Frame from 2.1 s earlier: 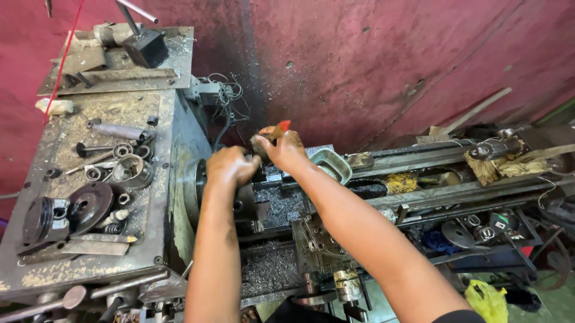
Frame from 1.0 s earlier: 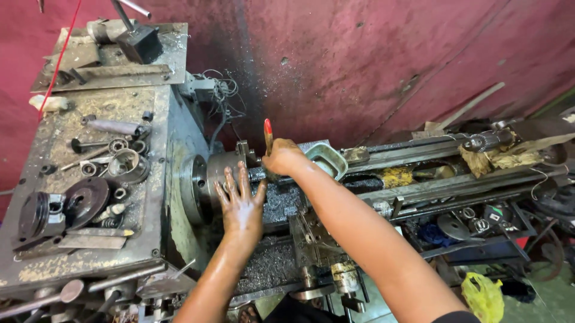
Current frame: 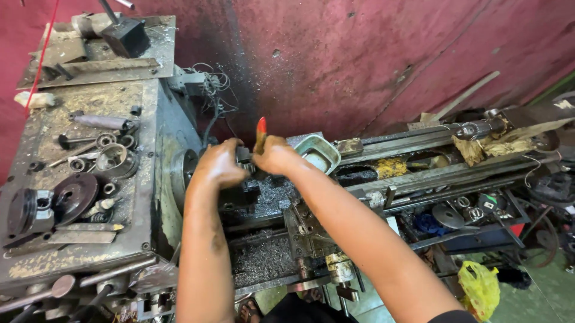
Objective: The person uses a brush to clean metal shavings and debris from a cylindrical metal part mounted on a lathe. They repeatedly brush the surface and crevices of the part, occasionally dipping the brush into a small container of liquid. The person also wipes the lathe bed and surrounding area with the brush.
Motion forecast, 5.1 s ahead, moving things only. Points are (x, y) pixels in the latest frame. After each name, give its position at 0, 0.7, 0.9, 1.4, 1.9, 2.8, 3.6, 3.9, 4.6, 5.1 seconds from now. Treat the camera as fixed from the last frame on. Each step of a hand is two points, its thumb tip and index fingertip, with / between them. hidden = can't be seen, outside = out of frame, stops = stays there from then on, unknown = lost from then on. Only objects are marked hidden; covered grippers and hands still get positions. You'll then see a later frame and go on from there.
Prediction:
wooden paintbrush with red tip: (260, 144) (304, 165) (328, 181) (346, 180) (341, 172) (363, 171) (363, 180) (362, 183) (365, 190) (374, 209)
left hand: (246, 172)/(242, 147) (277, 165)/(275, 154) (298, 190)/(303, 177) (307, 190)/(317, 184) (306, 179)/(315, 175) (333, 160)/(326, 167) (336, 163)/(330, 165) (334, 163)/(328, 164) (331, 163)/(329, 169) (321, 238)/(319, 193)
right hand: (251, 156)/(268, 148) (289, 166)/(284, 164) (314, 190)/(310, 185) (331, 179)/(326, 182) (334, 174)/(327, 168) (345, 175)/(338, 169) (339, 190)/(335, 184) (338, 192)/(334, 187) (344, 201)/(340, 194) (346, 212)/(341, 208)

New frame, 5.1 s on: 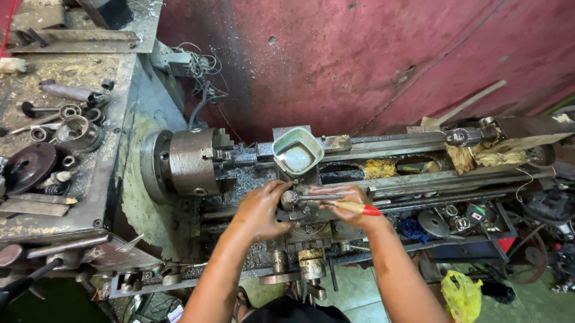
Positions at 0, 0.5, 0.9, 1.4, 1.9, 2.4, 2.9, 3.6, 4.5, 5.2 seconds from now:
wooden paintbrush with red tip: (345, 205) (343, 212) (346, 213) (346, 216) (333, 249) (328, 253) (324, 260) (307, 265) (307, 263) (329, 254)
left hand: (287, 230)/(291, 184) (296, 223)/(291, 185) (294, 222)/(290, 185) (308, 225)/(290, 184) (296, 219)/(288, 182) (300, 207)/(288, 183) (299, 207)/(288, 182) (274, 198)/(281, 184) (274, 193)/(282, 186) (287, 230)/(284, 188)
right hand: (317, 206)/(312, 202) (318, 212)/(313, 211) (314, 207)/(311, 208) (324, 219)/(316, 214) (320, 243)/(316, 234) (315, 245)/(314, 236) (310, 257)/(306, 250) (297, 257)/(292, 248) (295, 251)/(294, 241) (316, 246)/(314, 237)

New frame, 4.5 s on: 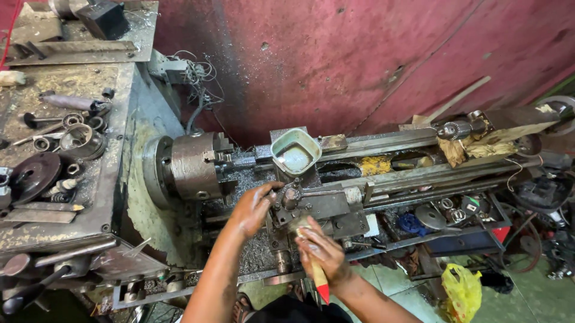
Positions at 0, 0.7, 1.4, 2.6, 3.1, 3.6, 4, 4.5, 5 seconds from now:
wooden paintbrush with red tip: (312, 259) (333, 249) (340, 252) (328, 239) (326, 235) (348, 232) (341, 211) (344, 208) (346, 197)
left hand: (277, 192)/(283, 185) (291, 229)/(286, 187) (297, 225)/(286, 186) (285, 204)/(281, 188) (283, 197)/(283, 187) (294, 190)/(296, 174) (304, 176)/(305, 181) (295, 169)/(305, 180) (296, 174)/(301, 171)
right hand: (300, 249)/(298, 238) (320, 242)/(317, 233) (326, 249)/(325, 237) (311, 230)/(310, 219) (307, 231)/(309, 216) (332, 226)/(331, 224) (327, 206)/(321, 201) (330, 206)/(331, 201) (327, 194)/(325, 191)

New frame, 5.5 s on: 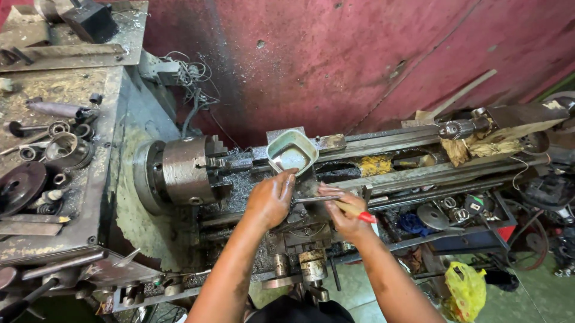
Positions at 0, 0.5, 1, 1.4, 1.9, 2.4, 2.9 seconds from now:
wooden paintbrush with red tip: (341, 205) (328, 230) (320, 231) stops
small pale green plastic container: (292, 153) (292, 153) (292, 153) (290, 153) (316, 152) (335, 166) (336, 165)
right hand: (326, 201)/(320, 198) (322, 224)/(314, 219) (328, 225)/(307, 215) (325, 179)/(316, 166) (333, 161)/(332, 160) (356, 164)/(358, 170) (333, 226)/(318, 222)

